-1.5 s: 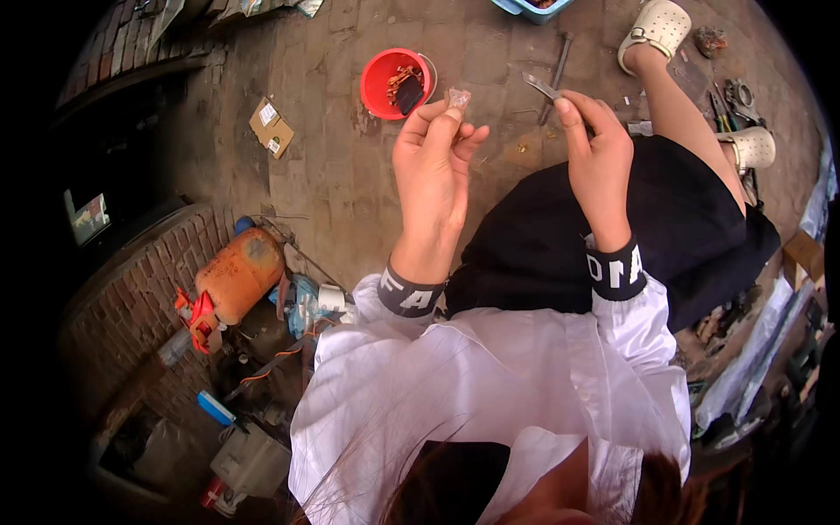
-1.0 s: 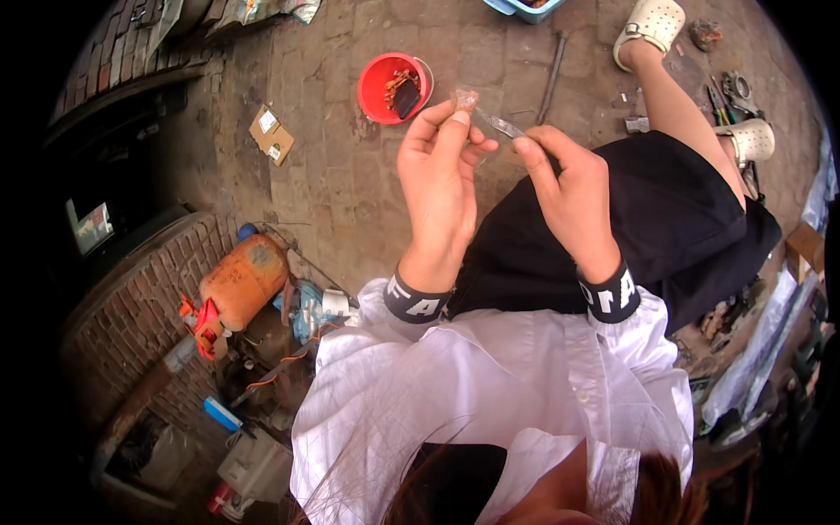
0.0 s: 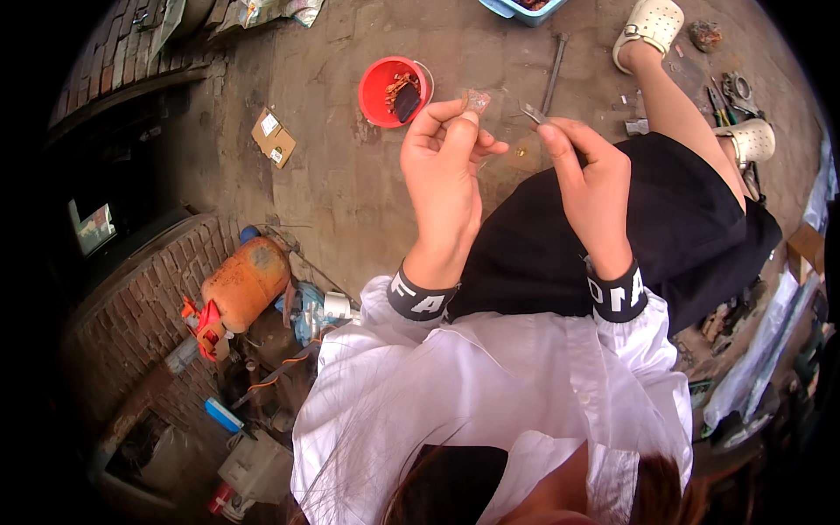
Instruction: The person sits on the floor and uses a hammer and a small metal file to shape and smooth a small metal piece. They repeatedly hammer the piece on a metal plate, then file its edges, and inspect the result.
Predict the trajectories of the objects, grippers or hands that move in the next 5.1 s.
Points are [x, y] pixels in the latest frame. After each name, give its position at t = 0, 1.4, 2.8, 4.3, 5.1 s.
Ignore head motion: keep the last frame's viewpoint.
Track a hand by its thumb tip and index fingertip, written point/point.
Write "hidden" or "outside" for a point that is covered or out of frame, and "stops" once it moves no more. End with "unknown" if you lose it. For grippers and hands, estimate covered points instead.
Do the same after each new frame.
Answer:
flat pointed steel file blade: [542, 119] [535, 106] [523, 117] [537, 116] [528, 104]
left hand: [468, 108]/[468, 96] [471, 106]/[472, 94] [475, 106]/[476, 98] [484, 107]/[491, 103] [476, 97]/[483, 97]
right hand: [540, 127]/[546, 125] [545, 117]/[542, 125] [524, 128]/[532, 122] [544, 130]/[547, 111] [532, 114]/[538, 103]

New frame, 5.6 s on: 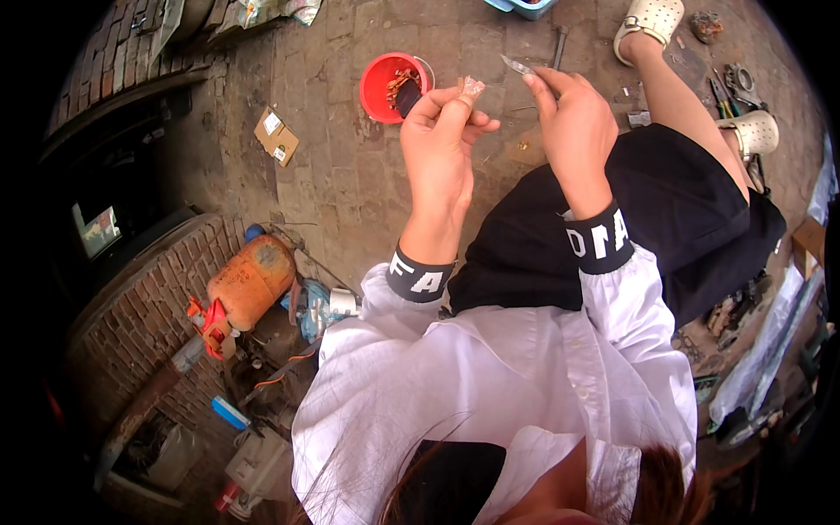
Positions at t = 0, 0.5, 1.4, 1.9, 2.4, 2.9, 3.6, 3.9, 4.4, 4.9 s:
small copper metal piece: [471, 89] [481, 88] [491, 89] [488, 95] [491, 94] [498, 92] [496, 94] stops
flat pointed steel file blade: [528, 72] [526, 103] [532, 108] [547, 103] [527, 112] [543, 106] [525, 105] stops
left hand: [464, 92]/[472, 90] [473, 95]/[481, 85] [482, 98]/[487, 85] [483, 101]/[487, 91] [484, 102]/[487, 93] [490, 99]/[492, 90] [495, 108]/[492, 95] stops
right hand: [532, 79]/[540, 75] [531, 111]/[533, 99] [536, 118]/[542, 106] [555, 114]/[557, 100] [544, 113]/[549, 106] [541, 114]/[547, 113] [520, 115]/[528, 107] [520, 120]/[529, 112] [523, 122]/[536, 119] [523, 122]/[538, 118]

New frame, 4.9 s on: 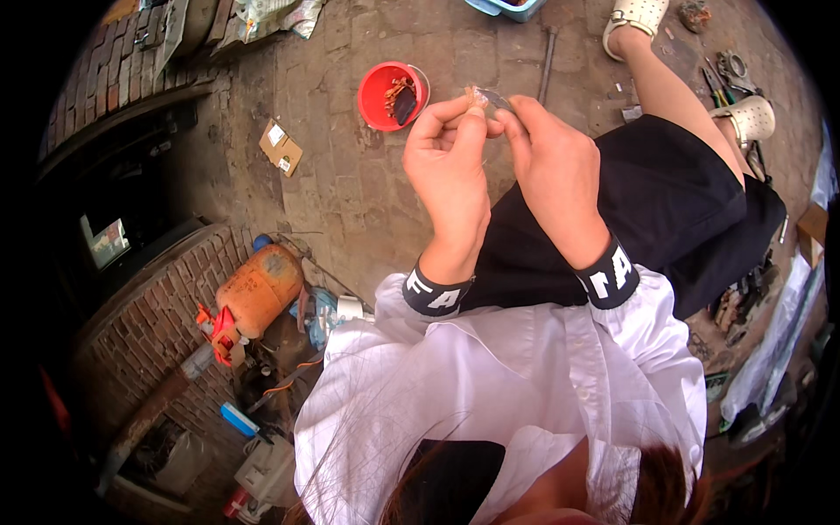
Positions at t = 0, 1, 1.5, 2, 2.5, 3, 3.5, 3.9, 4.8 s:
flat pointed steel file blade: [507, 106] [515, 111] [522, 106] [521, 116] [521, 111] [519, 99] stops
right hand: [503, 118]/[519, 114] [513, 122]/[532, 125] [517, 117]/[534, 119] [517, 127]/[538, 127] [519, 119]/[535, 118] [513, 111]/[526, 106] [514, 119]/[532, 118] [516, 112]/[528, 107] [510, 114]/[528, 115]

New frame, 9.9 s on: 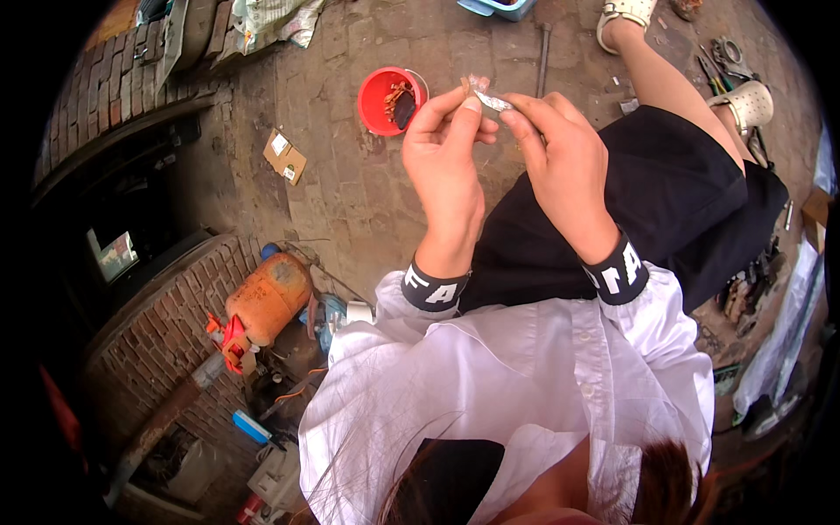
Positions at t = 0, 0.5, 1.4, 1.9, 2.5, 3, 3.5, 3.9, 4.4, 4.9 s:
small copper metal piece: [475, 87] [459, 87] [463, 88] [458, 92] [459, 87] [456, 88] [451, 89] [461, 96] stops
flat pointed steel file blade: [507, 106] [500, 109] [496, 107] [488, 108] [495, 109] [496, 111] [487, 108] [491, 101] [497, 117] [501, 108]
left hand: [472, 100]/[468, 85] [451, 100]/[452, 86] [457, 99]/[463, 87] [452, 105]/[459, 93] [452, 100]/[460, 88] [450, 100]/[457, 87] [447, 98]/[454, 89] [456, 107]/[463, 99] [457, 104]/[463, 94] [460, 100]/[460, 92]
right hand: [511, 114]/[512, 104] [501, 118]/[503, 107] [494, 117]/[500, 107] [490, 117]/[494, 108] [499, 119]/[500, 111] [499, 121]/[503, 112] [490, 116]/[494, 110] [493, 109]/[496, 104] [500, 124]/[506, 117] [503, 117]/[509, 111]

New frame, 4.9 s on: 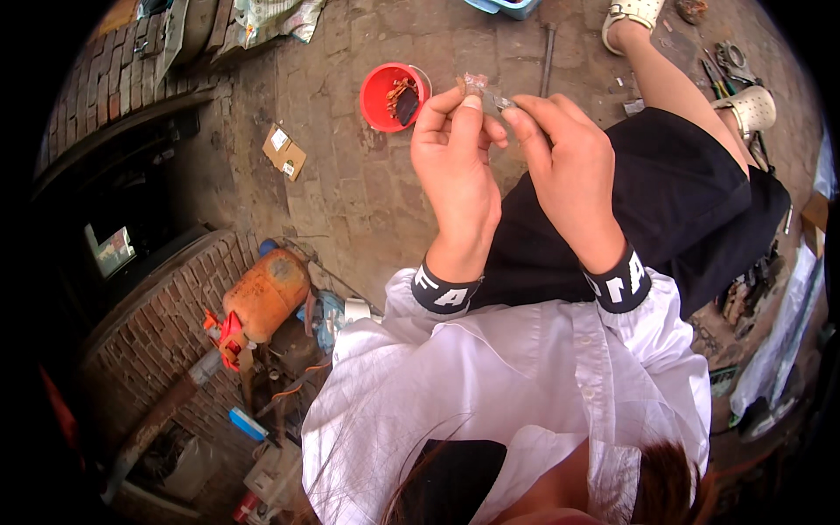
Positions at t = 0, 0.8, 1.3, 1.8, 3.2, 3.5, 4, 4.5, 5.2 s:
small copper metal piece: [474, 87] [499, 93] [522, 100] [521, 105] [540, 105] [566, 114] [652, 192] [757, 156] [678, 64]
flat pointed steel file blade: [511, 106] [552, 85] [596, 98] [596, 109] [621, 116] [647, 128] [720, 219] [802, 276] [697, 95]
left hand: [470, 97]/[470, 89] [489, 112]/[487, 95] [507, 130]/[509, 103] [501, 129]/[502, 109] [519, 126]/[524, 115] [552, 137]/[556, 124] [635, 204]/[635, 208] [757, 176]/[744, 151] [676, 61]/[671, 65]
right hand: [513, 116]/[519, 109] [524, 98]/[513, 105] [549, 95]/[537, 99] [540, 107]/[535, 98] [566, 107]/[553, 106] [590, 118]/[578, 118] [674, 203]/[658, 200] [822, 269]/[820, 238] [694, 97]/[685, 94]

